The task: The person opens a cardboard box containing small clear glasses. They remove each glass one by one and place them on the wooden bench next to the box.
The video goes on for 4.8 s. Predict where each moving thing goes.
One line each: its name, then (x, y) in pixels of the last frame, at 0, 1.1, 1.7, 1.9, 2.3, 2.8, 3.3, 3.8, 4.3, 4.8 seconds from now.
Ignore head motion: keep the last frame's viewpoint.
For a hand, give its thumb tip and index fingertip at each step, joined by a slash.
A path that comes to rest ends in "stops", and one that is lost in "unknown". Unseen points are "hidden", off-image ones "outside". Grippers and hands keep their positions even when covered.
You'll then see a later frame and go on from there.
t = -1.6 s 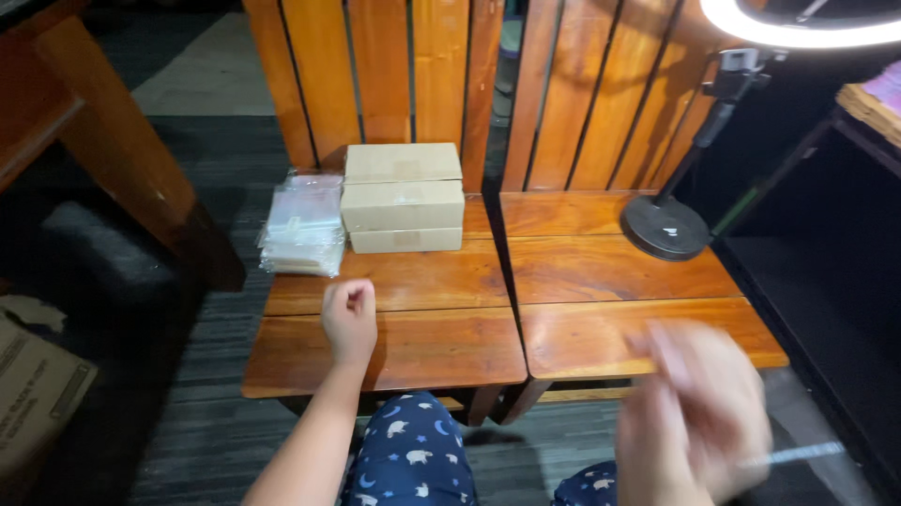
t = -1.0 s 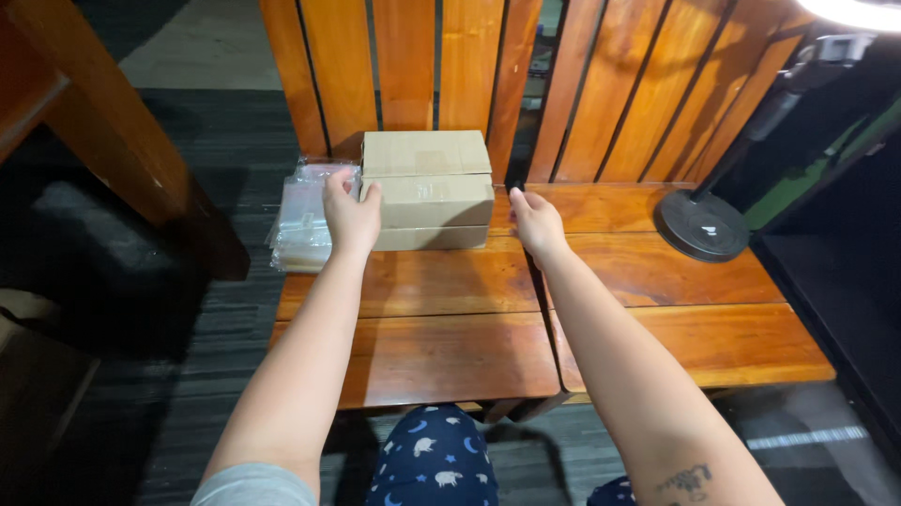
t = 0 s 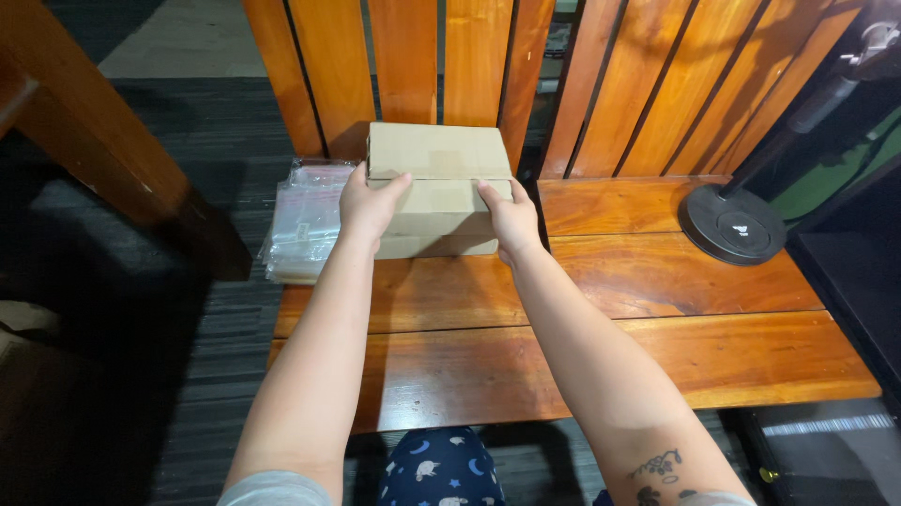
cardboard box with dividers: (438, 176) (573, 336) (569, 330) (570, 330) (573, 339) (560, 325) (558, 324) (564, 332) stops
left hand: (417, 172)/(372, 163) (551, 366)/(487, 320) (545, 362)/(481, 318) (533, 359)/(480, 320) (525, 343)/(503, 328) (533, 247)/(508, 226) (519, 247)/(499, 230) (530, 352)/(515, 322) (564, 383)/(549, 339) (573, 351)/(547, 337)
right hand: (472, 175)/(504, 172) (608, 355)/(643, 333) (608, 354)/(642, 331) (608, 358)/(647, 335) (637, 342)/(643, 327) (626, 349)/(634, 323) (622, 349)/(629, 325) (581, 370)/(607, 345) (597, 402)/(605, 344) (605, 404)/(613, 348)

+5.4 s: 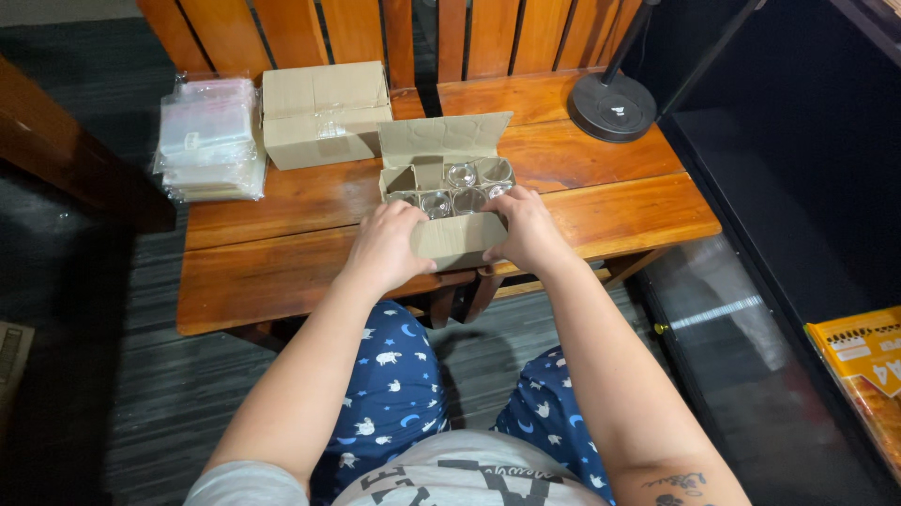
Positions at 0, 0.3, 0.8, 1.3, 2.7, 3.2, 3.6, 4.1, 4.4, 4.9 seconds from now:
cardboard box with dividers: (448, 204) (447, 203) (449, 204) (455, 221) stops
small clear glass: hidden hidden hidden (513, 231) (514, 230) (514, 227) (514, 228) (517, 216) (564, 192) (666, 169)
left hand: (432, 270)/(427, 223) (430, 271)/(424, 223) (429, 266)/(420, 233) (441, 348)/(437, 315) (500, 243)/(493, 224) (502, 242)/(493, 226) (507, 241)/(498, 219) (514, 224)/(510, 197) (557, 200)/(553, 167) (660, 175)/(654, 151)
right hand: (488, 264)/(488, 213) (488, 267)/(494, 214) (490, 261)/(507, 226) (509, 315)/(525, 283) (533, 242)/(532, 217) (528, 246)/(522, 217) (527, 243)/(525, 213) (534, 233)/(535, 197) (572, 209)/(582, 169) (660, 189)/(695, 150)

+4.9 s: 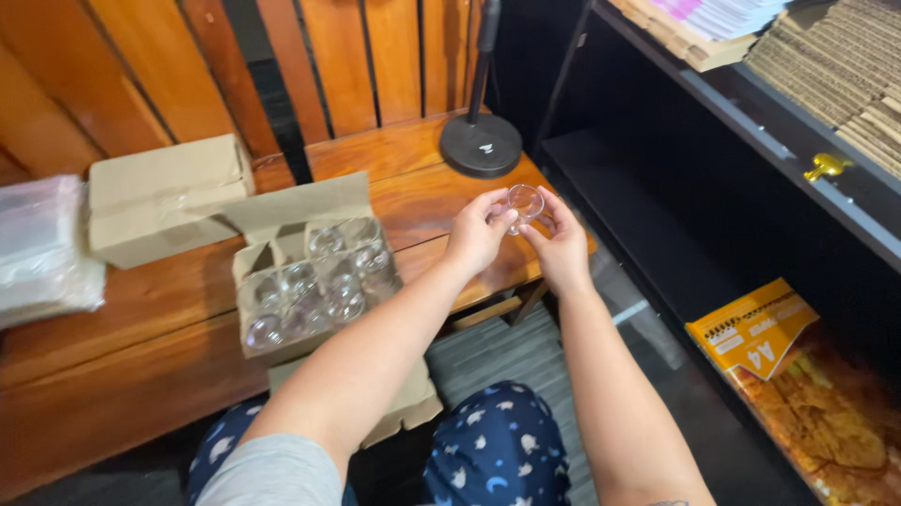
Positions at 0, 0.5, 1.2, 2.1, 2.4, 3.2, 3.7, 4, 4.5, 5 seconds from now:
small clear glass: (522, 207) (533, 181) (528, 173) (525, 166) stops
small clear glass: (370, 260) (370, 260) (370, 260) (370, 260) (370, 260) (371, 255) (371, 257) (372, 256) (375, 245) (421, 231)
left hand: (518, 213)/(509, 190) (533, 193)/(521, 174) (541, 187)/(521, 173) (538, 237)/(531, 226) (525, 274)/(518, 255) (374, 288)/(364, 258) (371, 287)/(362, 256) (371, 287)/(360, 255) (367, 266)/(357, 246) (420, 234)/(396, 232)
right hand: (520, 227)/(542, 185) (531, 194)/(554, 166) (519, 184)/(539, 167) (521, 234)/(538, 215) (499, 264)/(508, 241) (378, 279)/(378, 247) (377, 283)/(369, 248) (373, 280)/(370, 244) (365, 274)/(364, 229) (420, 253)/(441, 213)

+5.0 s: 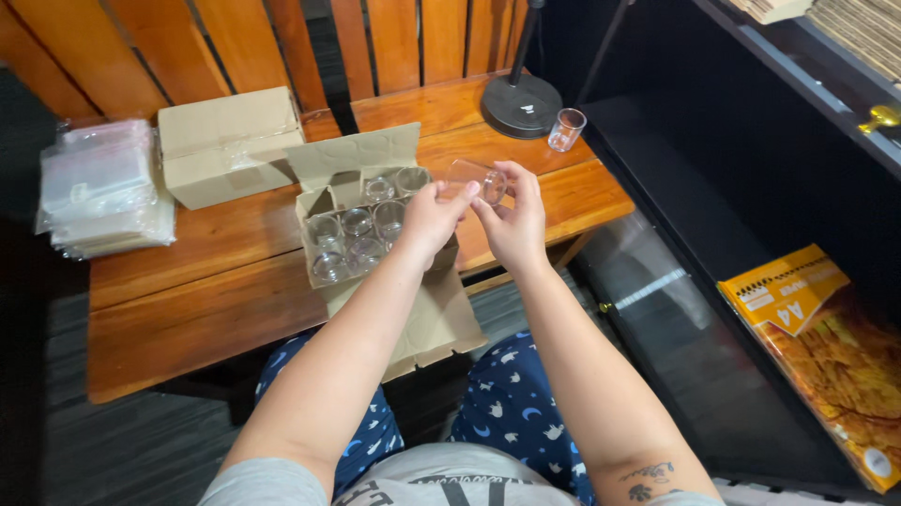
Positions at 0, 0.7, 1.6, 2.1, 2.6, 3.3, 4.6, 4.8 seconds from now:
small clear glass: (476, 183) (539, 200) (586, 160) (587, 151) stops
left hand: (476, 184)/(448, 185) (548, 221)/(532, 189) (589, 176)/(571, 154) (589, 167)/(573, 144) (593, 165)/(573, 142) (589, 167)/(571, 150) (389, 240)/(391, 228) (387, 243)/(392, 229)
right hand: (477, 201)/(500, 163) (533, 220)/(558, 193) (575, 164)/(597, 152) (575, 161)/(601, 145) (572, 162)/(600, 143) (571, 172)/(605, 152) (407, 265)/(400, 233) (401, 267)/(397, 235)

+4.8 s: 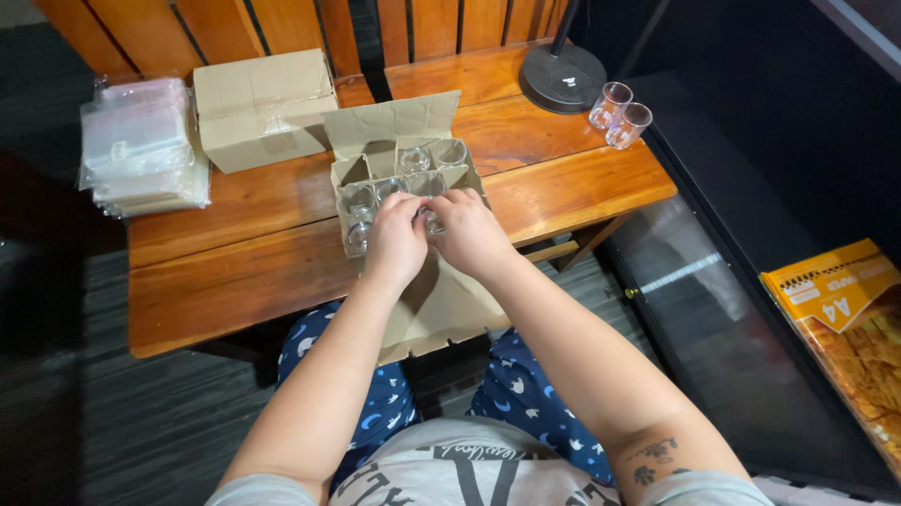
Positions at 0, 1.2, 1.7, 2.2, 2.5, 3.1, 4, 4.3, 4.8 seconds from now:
small clear glass: (432, 221) (441, 208) (517, 161) (582, 157) (606, 167) (626, 170) (645, 150) stops
left hand: (422, 218)/(428, 204) (417, 202)/(422, 192) (512, 149)/(505, 174) (598, 159)/(567, 149) (629, 184)/(605, 150) (639, 181)/(624, 149) (647, 169)/(635, 142) (647, 168)/(636, 141) (629, 178)/(614, 156)
right hand: (435, 243)/(432, 211) (436, 234)/(436, 186) (514, 179)/(546, 135) (578, 181)/(616, 156) (599, 185)/(634, 161) (618, 179)/(645, 163) (624, 162)/(659, 148) (622, 162)/(660, 147) (629, 179)/(676, 164)

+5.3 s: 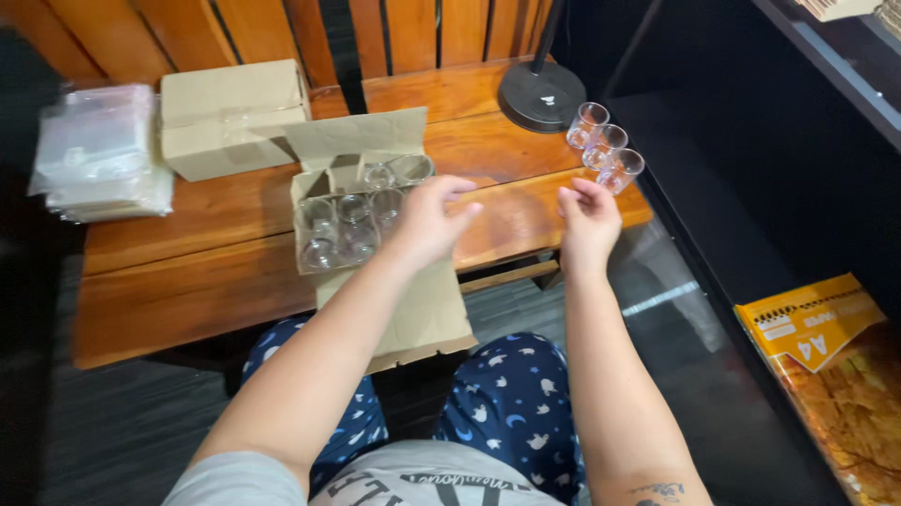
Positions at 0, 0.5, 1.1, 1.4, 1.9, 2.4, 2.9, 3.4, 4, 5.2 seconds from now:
small clear glass: (389, 209) (386, 212) (389, 209) (389, 209) (390, 209) (401, 182) (491, 163) (542, 170) (552, 147) (557, 133)
left hand: (475, 207)/(473, 187) (375, 229)/(366, 202) (377, 229)/(365, 199) (378, 226)/(366, 198) (380, 223)/(366, 198) (395, 198)/(379, 164) (491, 176)/(480, 139) (543, 178)/(534, 155) (562, 160)/(551, 136) (566, 161)/(548, 152)
right hand: (562, 189)/(576, 181) (399, 225)/(402, 189) (388, 232)/(392, 194) (386, 229)/(399, 197) (382, 227)/(398, 196) (393, 205)/(416, 166) (483, 180)/(518, 141) (530, 191)/(560, 170) (548, 160)/(571, 146) (543, 158)/(569, 140)

